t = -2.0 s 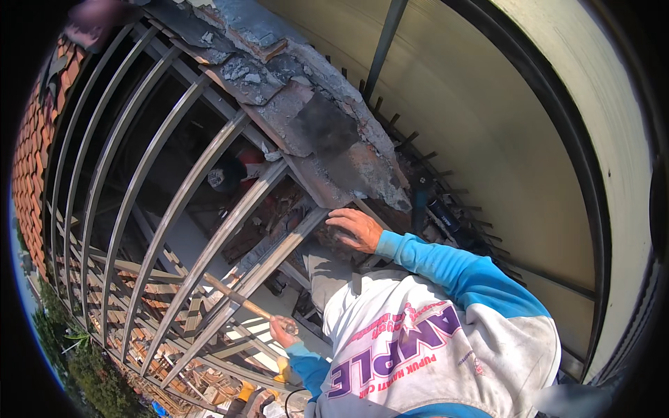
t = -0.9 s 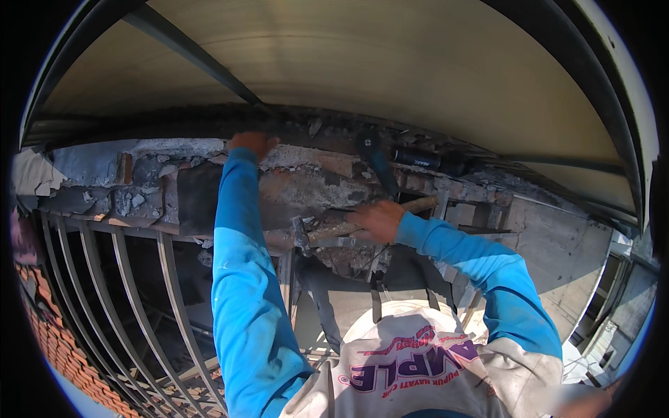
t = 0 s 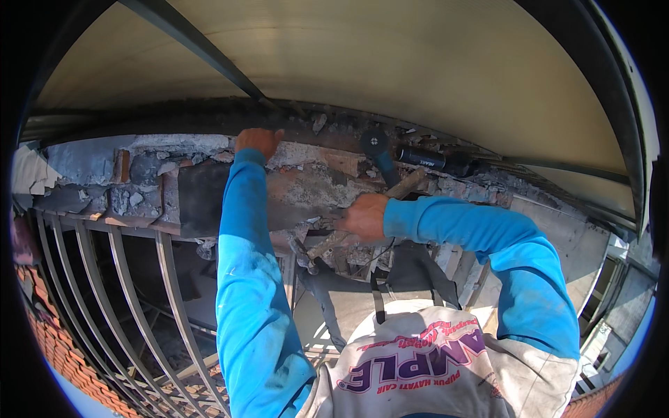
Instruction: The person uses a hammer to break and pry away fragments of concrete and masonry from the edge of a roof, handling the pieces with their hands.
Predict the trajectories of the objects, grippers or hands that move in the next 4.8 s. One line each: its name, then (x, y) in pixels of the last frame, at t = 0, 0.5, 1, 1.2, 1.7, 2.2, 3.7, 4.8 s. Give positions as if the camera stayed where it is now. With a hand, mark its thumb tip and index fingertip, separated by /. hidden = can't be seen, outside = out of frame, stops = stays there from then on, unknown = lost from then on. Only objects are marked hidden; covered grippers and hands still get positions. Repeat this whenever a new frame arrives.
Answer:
wooden-handled hammer: (343, 232) (345, 243) (342, 250) (349, 237) (351, 221) (342, 168) (361, 204) (235, 191)
left hand: (282, 129)/(266, 140) (282, 131)/(266, 143) (279, 131)/(266, 143) (279, 134)/(265, 145) (282, 133)/(269, 145) (284, 131)/(272, 141) (240, 104)/(238, 98) (180, 109)/(189, 99)
right hand: (351, 243)/(354, 228) (351, 256)/(351, 238) (347, 266)/(347, 246) (352, 248)/(353, 228) (353, 213)/(355, 211) (356, 184)/(353, 180) (379, 197)/(372, 191) (255, 191)/(249, 180)

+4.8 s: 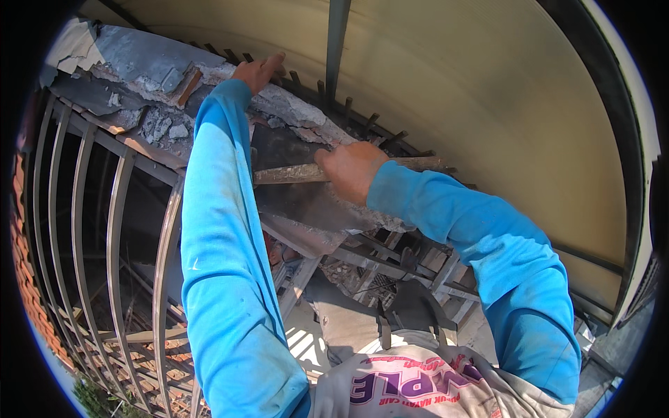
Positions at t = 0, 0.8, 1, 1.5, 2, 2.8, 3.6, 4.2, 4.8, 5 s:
wooden-handled hammer: (314, 172) (325, 133) (314, 164) (300, 169) (305, 163) (370, 244) (362, 157) (387, 180) (398, 288) (408, 288)
pale gray concrete fragment: (286, 102) (286, 102) (286, 102) (286, 102) (286, 102) (286, 102) (286, 102) (291, 108) (296, 90) (294, 84)
left hand: (274, 66)/(284, 61) (271, 82)/(285, 73) (273, 80)/(286, 72) (272, 82)/(292, 73) (270, 79)/(289, 69) (289, 106)/(280, 86) (292, 89)/(274, 84) (293, 93)/(272, 84) (296, 79)/(275, 80) (286, 62)/(271, 70)
right hand: (337, 181)/(333, 168) (342, 152)/(340, 144) (334, 169)/(332, 161) (312, 168)/(310, 163) (323, 157)/(321, 150) (384, 255)/(382, 242) (382, 165)/(378, 154) (410, 192)/(407, 183) (413, 302)/(413, 291) (419, 302)/(421, 293)

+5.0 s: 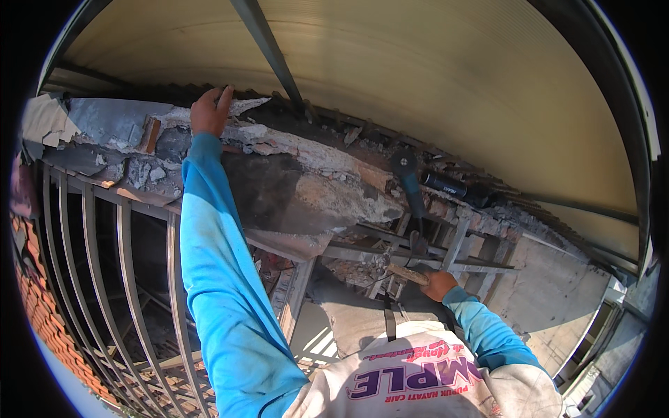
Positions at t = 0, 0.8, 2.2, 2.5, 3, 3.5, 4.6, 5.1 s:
wooden-handled hammer: (410, 275) (421, 278) (329, 169) (330, 221) (326, 223) (345, 228) (368, 189) (379, 178)
left hand: (229, 87)/(221, 97) (378, 239)/(376, 231) (265, 109)/(258, 116) (257, 115)/(257, 115) (256, 116)/(255, 112) (261, 111)/(256, 117) (259, 104)/(252, 115) (261, 107)/(256, 110)
right hand: (422, 287)/(424, 277) (432, 292)/(435, 283) (352, 176)/(346, 168) (342, 217)/(338, 214) (338, 211)/(331, 208) (361, 222)/(354, 217) (375, 199)/(373, 195) (391, 195)/(389, 185)

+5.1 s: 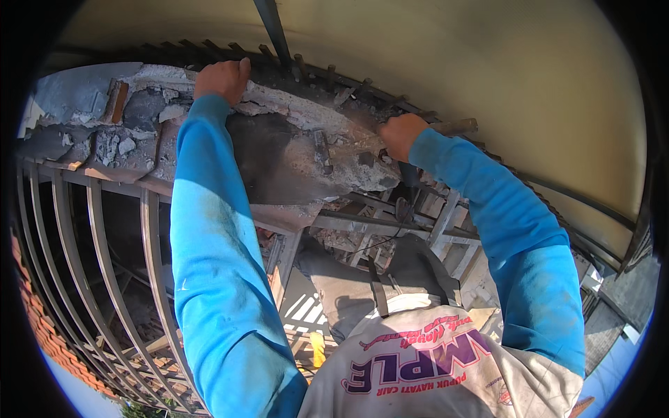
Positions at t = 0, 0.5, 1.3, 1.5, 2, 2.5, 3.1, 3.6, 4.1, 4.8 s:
wooden-handled hammer: (374, 141) (360, 137) (359, 268) (365, 137) (365, 134) (361, 132) (349, 155) (362, 154) (372, 144) (349, 210)
left hand: (240, 59)/(235, 64) (240, 61)/(231, 72) (235, 69)/(233, 68) (238, 65)/(233, 68) (240, 60)/(229, 72) (243, 60)/(233, 72) (240, 61)/(230, 74) (241, 60)/(232, 73) (240, 61)/(233, 72) (238, 61)/(228, 77)
right hand: (388, 161)/(385, 149) (373, 161)/(373, 155) (357, 266)/(356, 260) (377, 179)/(374, 172) (385, 157)/(380, 147) (376, 183)/(371, 180) (366, 170)/(364, 160) (382, 157)/(377, 151) (385, 176)/(379, 169) (371, 211)/(360, 201)

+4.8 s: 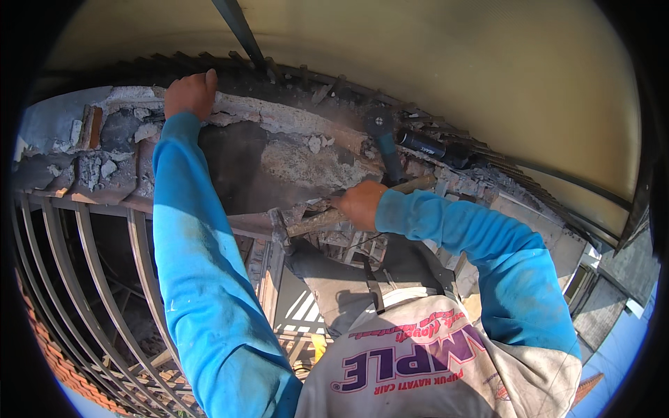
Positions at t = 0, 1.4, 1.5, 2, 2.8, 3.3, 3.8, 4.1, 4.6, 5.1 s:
wooden-handled hammer: (337, 214) (358, 141) (355, 160) (353, 146) (351, 246) (348, 254) (348, 226) (353, 156) (355, 152) (351, 173)
left hand: (214, 71)/(205, 88) (212, 70)/(203, 85) (210, 68)/(202, 84) (212, 67)/(205, 82) (212, 72)/(206, 84) (211, 70)/(204, 86) (209, 72)/(202, 85) (209, 69)/(202, 84) (207, 67)/(201, 82) (302, 98)/(283, 102)
right hand: (358, 214)/(347, 204) (372, 161)/(363, 150) (376, 161)/(366, 152) (378, 154)/(365, 142) (366, 220)/(351, 213) (364, 238)/(355, 234) (366, 216)/(359, 211) (371, 159)/(367, 155) (371, 158)/(369, 152) (378, 184)/(373, 181)

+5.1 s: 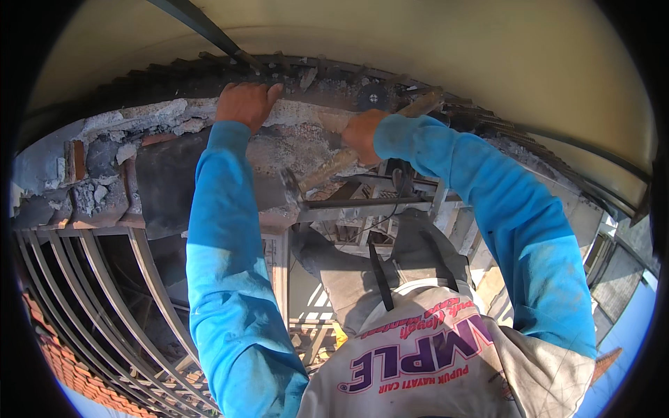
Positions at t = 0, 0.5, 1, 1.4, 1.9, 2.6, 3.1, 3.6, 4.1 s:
wooden-handled hammer: (345, 159) (376, 219) (368, 235) (353, 249) (356, 229) (367, 260) (355, 239) (341, 202) (342, 160)
left hand: (280, 87)/(261, 94) (278, 88)/(263, 101) (269, 87)/(263, 97) (265, 92)/(264, 94) (274, 84)/(261, 97) (276, 82)/(262, 94) (273, 83)/(262, 95) stops
right hand: (375, 169)/(369, 165) (383, 217)/(379, 211) (373, 216)/(368, 213) (363, 239)/(359, 235) (372, 222)/(366, 219) (368, 251)/(367, 248) (369, 231)/(364, 229) (351, 201)/(349, 198) (362, 166)/(356, 158)

